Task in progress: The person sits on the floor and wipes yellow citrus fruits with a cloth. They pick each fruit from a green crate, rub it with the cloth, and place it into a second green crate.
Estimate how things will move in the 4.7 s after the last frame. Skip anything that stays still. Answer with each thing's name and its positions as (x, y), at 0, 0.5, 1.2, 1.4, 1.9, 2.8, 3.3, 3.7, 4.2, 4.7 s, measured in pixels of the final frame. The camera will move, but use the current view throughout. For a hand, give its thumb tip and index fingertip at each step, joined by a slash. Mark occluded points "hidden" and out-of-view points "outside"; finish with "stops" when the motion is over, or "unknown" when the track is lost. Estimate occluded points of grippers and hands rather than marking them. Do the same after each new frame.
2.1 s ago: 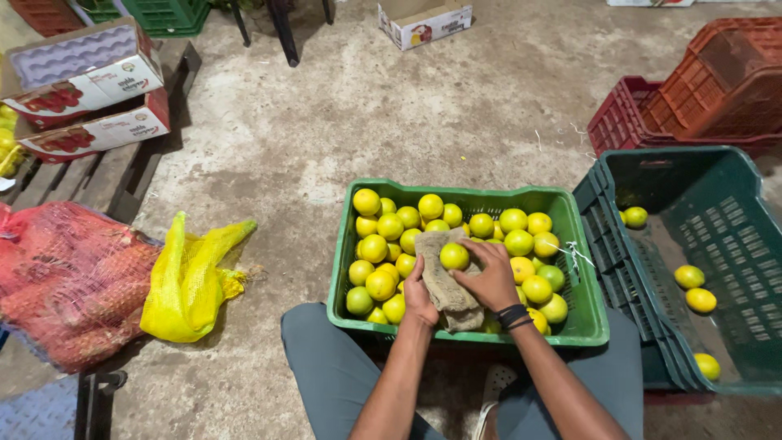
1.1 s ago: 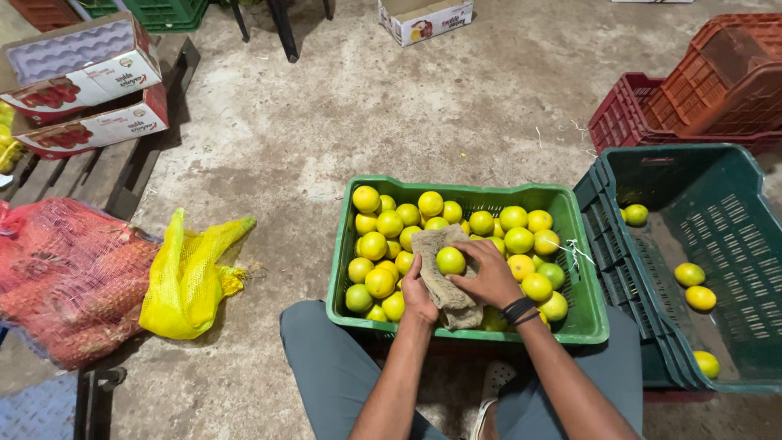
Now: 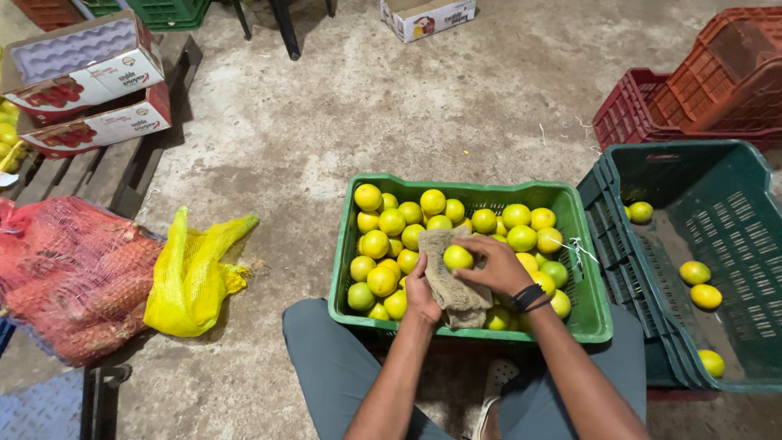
yellow-green citrus fruit: (458, 258) (457, 255) (458, 261) (463, 241) (464, 239) (459, 248) (452, 260) (452, 256) (456, 243) (458, 235)
right hand: (456, 274)/(454, 241) (455, 274)/(454, 239) (456, 272)/(456, 241) (456, 256)/(464, 227) (457, 256)/(459, 222) (451, 262)/(456, 229) (449, 273)/(449, 244) (449, 261)/(455, 235) (452, 258)/(459, 229) (449, 251)/(461, 224)

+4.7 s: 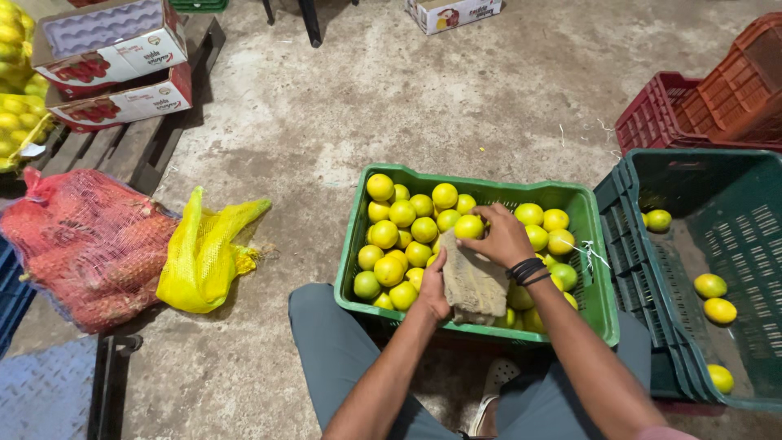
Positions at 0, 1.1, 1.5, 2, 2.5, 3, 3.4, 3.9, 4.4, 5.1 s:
beige burlap cloth: (472, 276) (465, 268) (449, 258) (445, 256) (448, 254) (457, 261) (457, 268) (461, 270) (462, 276) (464, 276)
yellow-green citrus fruit: (469, 229) (617, 235) (751, 379) stops
yellow citrus fruit: (444, 196) (444, 196) (444, 196) (445, 196) (500, 205) (446, 264) (456, 258) (458, 252) (458, 247) (466, 249)
left hand: (442, 247)/(469, 246) (427, 244)/(459, 240) (420, 248)/(439, 237) (417, 248)/(433, 237) (418, 246)/(437, 233) (424, 246)/(454, 241) (427, 247)/(452, 238) (430, 246)/(453, 241) (429, 250)/(456, 241) (433, 247)/(460, 243)
right hand: (459, 246)/(473, 219) (603, 244)/(623, 224) (540, 211)/(545, 192) (451, 213)/(434, 188) (495, 222)/(502, 191) (445, 277)/(450, 248) (449, 267)/(456, 246) (447, 266)/(455, 240) (456, 261)/(458, 231) (463, 268)/(452, 233)

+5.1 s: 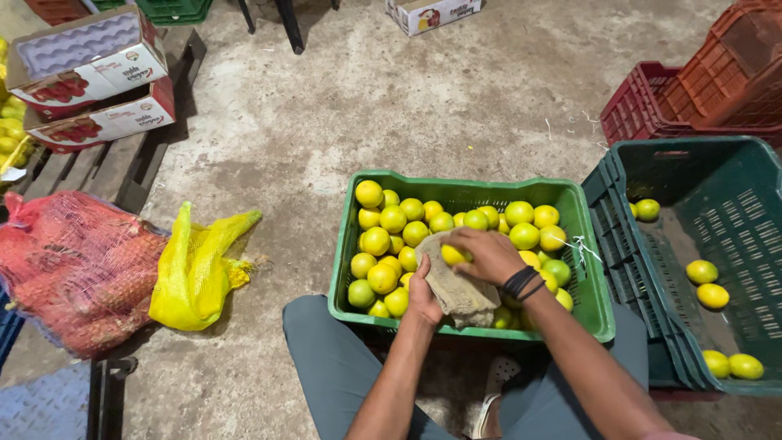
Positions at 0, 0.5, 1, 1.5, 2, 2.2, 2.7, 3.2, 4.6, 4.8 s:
beige burlap cloth: (456, 279) (455, 279) (456, 278) (455, 278) (446, 263) (449, 265) (455, 274) stops
yellow citrus fruit: (455, 253) (452, 248) (449, 250) (449, 262) (443, 254) (452, 236) (455, 260) (449, 258) (457, 264) (457, 245)

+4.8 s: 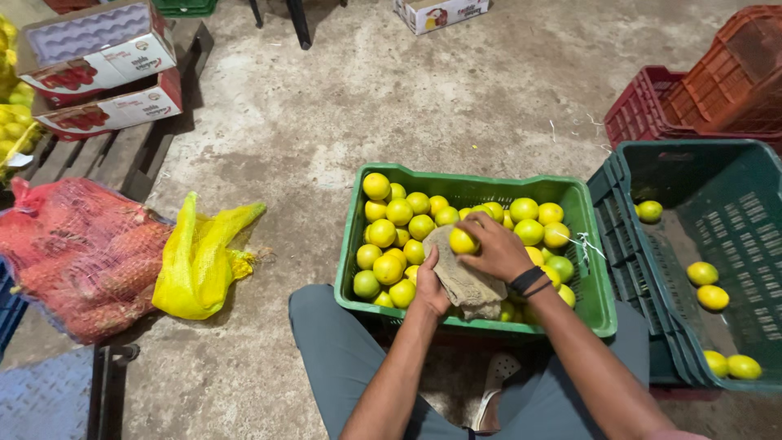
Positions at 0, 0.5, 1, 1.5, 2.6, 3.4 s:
yellow citrus fruit: (463, 240) (457, 249) (463, 264) (459, 254) (467, 233) (461, 259)
right hand: (460, 263)/(458, 228) (458, 264)/(456, 233) (462, 274)/(454, 248) (459, 270)/(458, 241) (458, 253)/(461, 218) (461, 275)/(457, 244)

